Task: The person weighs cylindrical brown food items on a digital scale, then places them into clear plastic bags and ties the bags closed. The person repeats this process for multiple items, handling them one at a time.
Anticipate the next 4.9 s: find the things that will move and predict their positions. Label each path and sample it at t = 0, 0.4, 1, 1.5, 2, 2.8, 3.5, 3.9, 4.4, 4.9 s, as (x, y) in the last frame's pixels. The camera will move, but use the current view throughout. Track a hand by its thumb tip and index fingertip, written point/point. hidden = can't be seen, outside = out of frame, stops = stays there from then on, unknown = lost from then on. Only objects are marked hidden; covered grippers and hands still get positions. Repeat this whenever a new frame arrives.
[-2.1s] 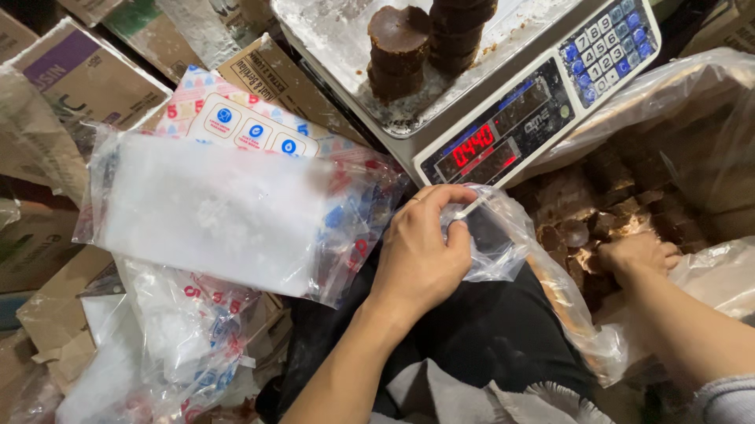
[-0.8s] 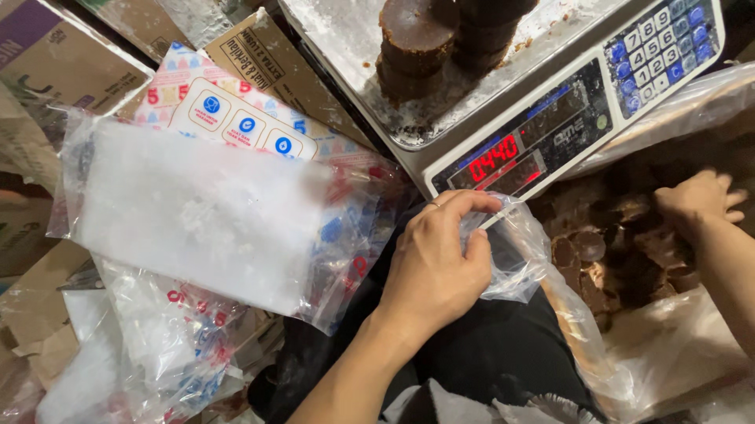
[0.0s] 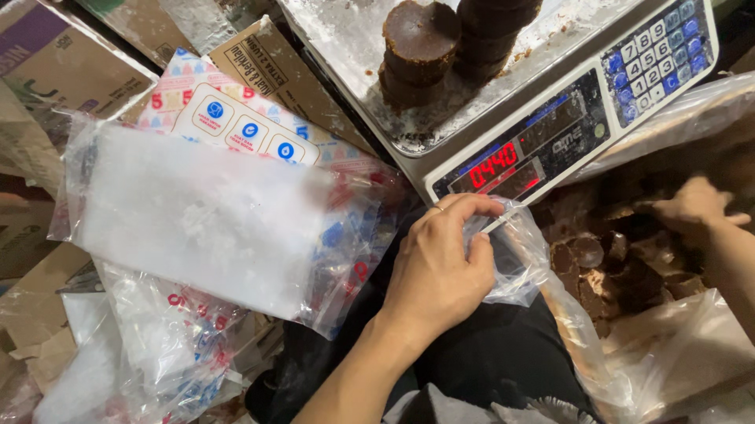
clear plastic bag: (510, 253) (513, 258) (514, 278) (449, 300) (418, 338) (420, 349) (437, 356) (490, 337) (544, 306) (520, 273)
brown sugar disc: hidden hidden (660, 189) (458, 16) (426, 39) (426, 39) (450, 40) (523, 165) (585, 257) hidden
left hand: (477, 236)/(491, 214) (479, 238)/(493, 217) (465, 253)/(483, 224) (399, 285)/(413, 243) (354, 321)/(372, 279) (343, 333)/(394, 317) (369, 329)/(395, 304) (436, 308)/(452, 280) (501, 272)/(512, 247) (471, 248)/(480, 229)
right hand: (636, 207)/(687, 191) (633, 214)/(681, 184) (636, 203)/(683, 182) (434, 56)/(495, 7) (445, 83)/(508, 33) (680, 134)/(745, 101) (456, 100)/outside (480, 186)/(523, 92) (574, 240)/(592, 232) (597, 201)/(614, 186)

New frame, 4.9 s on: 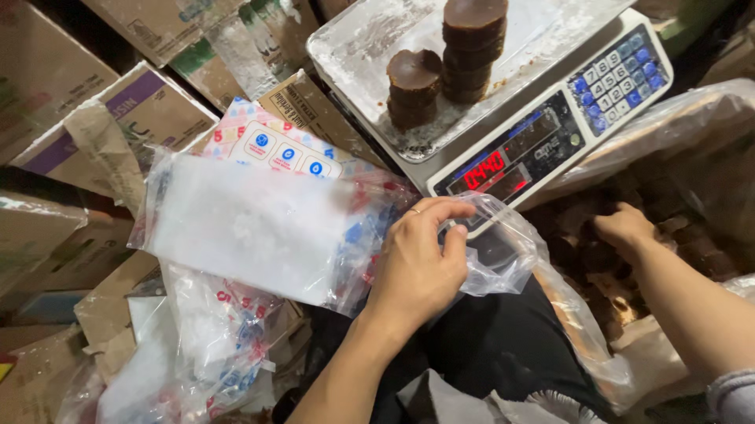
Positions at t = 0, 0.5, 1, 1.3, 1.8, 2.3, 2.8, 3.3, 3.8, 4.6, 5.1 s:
clear plastic bag: (498, 245) (497, 252) (473, 262) (435, 279) (413, 300) (427, 320) (411, 316) (394, 296) (400, 287) (405, 294) (397, 296)
brown sugar disc: hidden (620, 212) (545, 108) (415, 68) (416, 75) (416, 75) (416, 75) (416, 75) (416, 75) (416, 75) (441, 17)
brown sugar disc: (474, 14) (474, 14) (474, 14) (474, 14) (474, 14) (474, 14) (474, 14) (487, 26) outside (458, 37) hidden
left hand: (457, 227)/(465, 214) (458, 228)/(467, 213) (413, 256)/(435, 221) (373, 266)/(393, 231) (353, 284)/(377, 253) (359, 294)/(400, 278) (346, 304)/(391, 287) (330, 279)/(371, 262) (339, 273)/(375, 256) (340, 276)/(377, 259) (329, 281)/(369, 264)
right hand: (597, 219)/(612, 205) (626, 216)/(652, 212) (591, 111)/(609, 98) (439, 64)/(456, 56) (551, 99)/(568, 79) (634, 139)/(657, 122) (501, 69)/(530, 5) (479, 61)/outside outside (449, 99)/(408, 9) (451, 58)/outside

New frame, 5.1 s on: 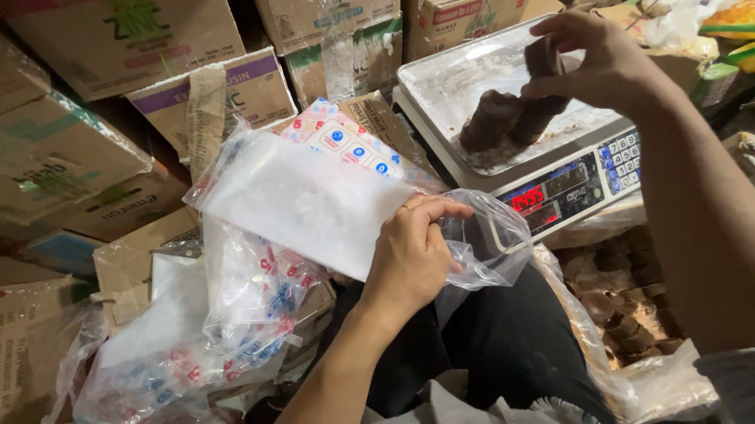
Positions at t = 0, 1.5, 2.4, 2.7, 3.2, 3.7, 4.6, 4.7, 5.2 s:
clear plastic bag: (487, 241) (498, 240) (541, 244) (549, 246) (510, 232) (502, 226) (520, 240) (524, 242) (531, 243)
short stack of brown discs: (488, 121) (489, 119) (613, 155) (654, 233) (494, 115) (482, 121) stops
brown sugar disc: (543, 61) (571, 55) (571, 55) (571, 55) (571, 55) (564, 56) (650, 265) hidden hidden
left hand: (434, 222)/(466, 217) (450, 212)/(478, 208) (495, 214)/(523, 214) (504, 218)/(532, 217) (469, 207)/(489, 206) (462, 204)/(483, 202) (488, 215)/(506, 215) (491, 218)/(508, 218) (501, 218)/(512, 219)
right hand: (531, 95)/(535, 33) (489, 132)/(488, 89) (664, 148)/(624, 146) (689, 218)/(659, 213) (482, 112)/(511, 85) (539, 71)/(596, 22) (644, 253)/(679, 263) (623, 280)/(632, 289) (626, 284)/(620, 288)

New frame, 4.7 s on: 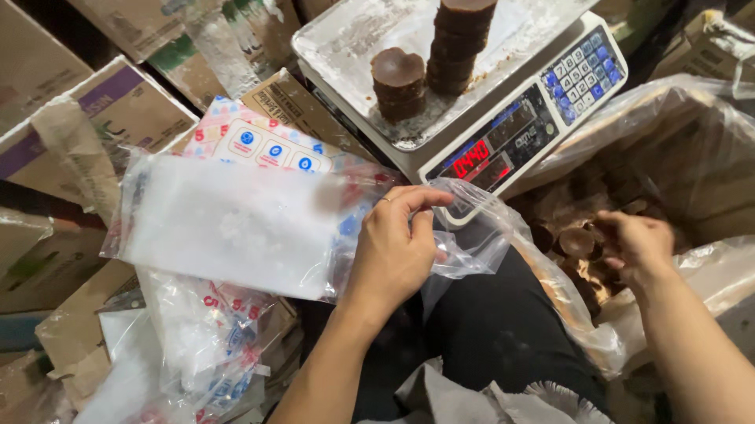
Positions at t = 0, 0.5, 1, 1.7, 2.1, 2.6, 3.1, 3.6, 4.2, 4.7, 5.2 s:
clear plastic bag: (470, 231) (479, 228) (486, 234) (472, 249) (463, 262) (418, 278) (403, 284) (410, 282) (390, 274) (413, 270) (483, 244)
short stack of brown discs: (399, 82) (399, 82) (399, 82) (399, 82) (399, 82) (399, 82) (399, 82) (422, 126) (431, 103) stops
rough brown sugar disc: hidden hidden hidden hidden (601, 189) (405, 49) (414, 61) hidden hidden hidden hidden
left hand: (425, 212)/(447, 204) (439, 206)/(454, 202) (450, 212)/(463, 207) (432, 223)/(449, 218) (420, 237)/(437, 229) (363, 257)/(385, 244) (350, 263)/(372, 250) (363, 266)/(381, 252) (343, 258)/(359, 243) (371, 249)/(385, 237) (444, 224)/(458, 215)
right hand: (603, 214)/(614, 221) (608, 215)/(603, 220) (575, 253)/(573, 269) (554, 256)/(564, 235) (594, 201)/(616, 180) (429, 41)/(442, 48) (463, 43)/(469, 45) (408, 171)/(398, 108) (465, 132)/(478, 84) (567, 169)/(580, 148) (579, 275)/(576, 279)

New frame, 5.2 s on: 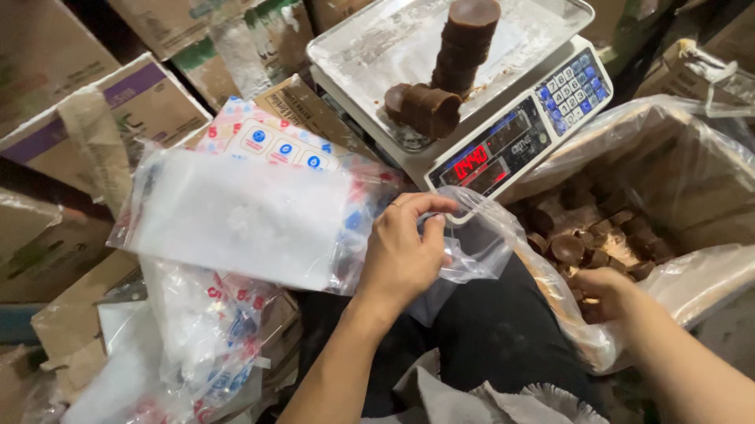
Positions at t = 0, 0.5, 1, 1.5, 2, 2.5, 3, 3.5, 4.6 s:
clear plastic bag: (474, 239) (482, 217) (484, 208) (484, 225) (471, 233) (450, 244) (424, 251) (426, 254) (362, 256)
short stack of brown discs: (428, 110) (427, 108) (419, 99) (412, 113) (412, 113) (412, 113) (412, 113) (412, 113) (423, 87)
brown sugar disc: hidden hidden hidden (557, 261) (583, 234) (500, 111) (425, 86) (424, 89) (425, 74)
left hand: (439, 220)/(451, 212) (459, 168)/(455, 120) (457, 162)/(441, 123) (462, 181)/(457, 156) (447, 190)/(439, 165) (424, 200)/(416, 173) (392, 212)/(382, 183) (388, 210)/(388, 188) (304, 240)/(336, 234)
right hand: (566, 285)/(563, 289) (546, 288)/(566, 293) (539, 276)/(557, 292) (563, 263)/(565, 267) (591, 229)/(585, 233) (515, 104)/(511, 107) (431, 78)/(448, 80) (477, 74)/(483, 73) (378, 110)/(419, 60)

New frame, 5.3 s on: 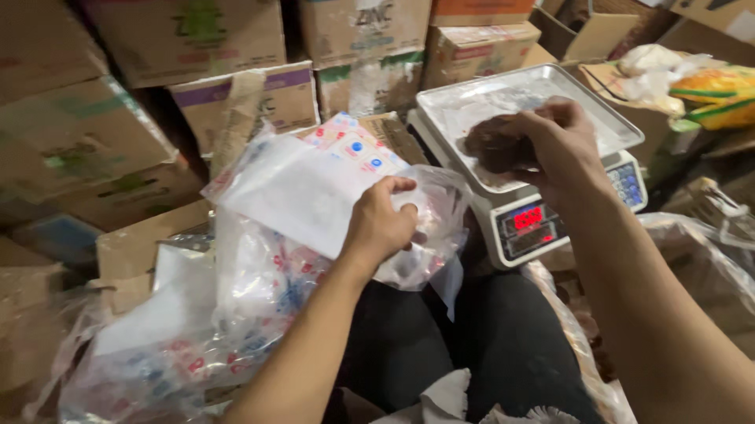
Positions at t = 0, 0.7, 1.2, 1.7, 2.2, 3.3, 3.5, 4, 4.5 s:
clear plastic bag: (427, 230) (443, 243) (437, 231) (415, 208) (409, 205) (408, 211) (408, 210) (407, 212) (407, 233)
tall stack of brown discs: (551, 124) (551, 124) (551, 124) (551, 124) (551, 124) (541, 127) (538, 126) (545, 113) (431, 142)
short stack of brown discs: (501, 141) (468, 172) (452, 190) (404, 239) stops
brown sugar disc: (505, 140) (487, 149) (455, 175) hidden hidden hidden hidden hidden hidden
left hand: (406, 210)/(410, 193) (453, 206)/(471, 181) (450, 199)/(461, 153) (407, 169)/(404, 119) (390, 166)/(388, 122) (395, 172)/(399, 130) (395, 173)/(398, 130) (388, 172)/(391, 130) (400, 179)/(402, 136)
right hand: (520, 124)/(539, 117) (476, 143)/(492, 135) (450, 183)/(460, 153) (471, 144)/(489, 121) (468, 127)/(492, 109) (507, 152)/(578, 91) (506, 150)/(573, 92) (509, 132)/(571, 95) (404, 171)/(447, 110)

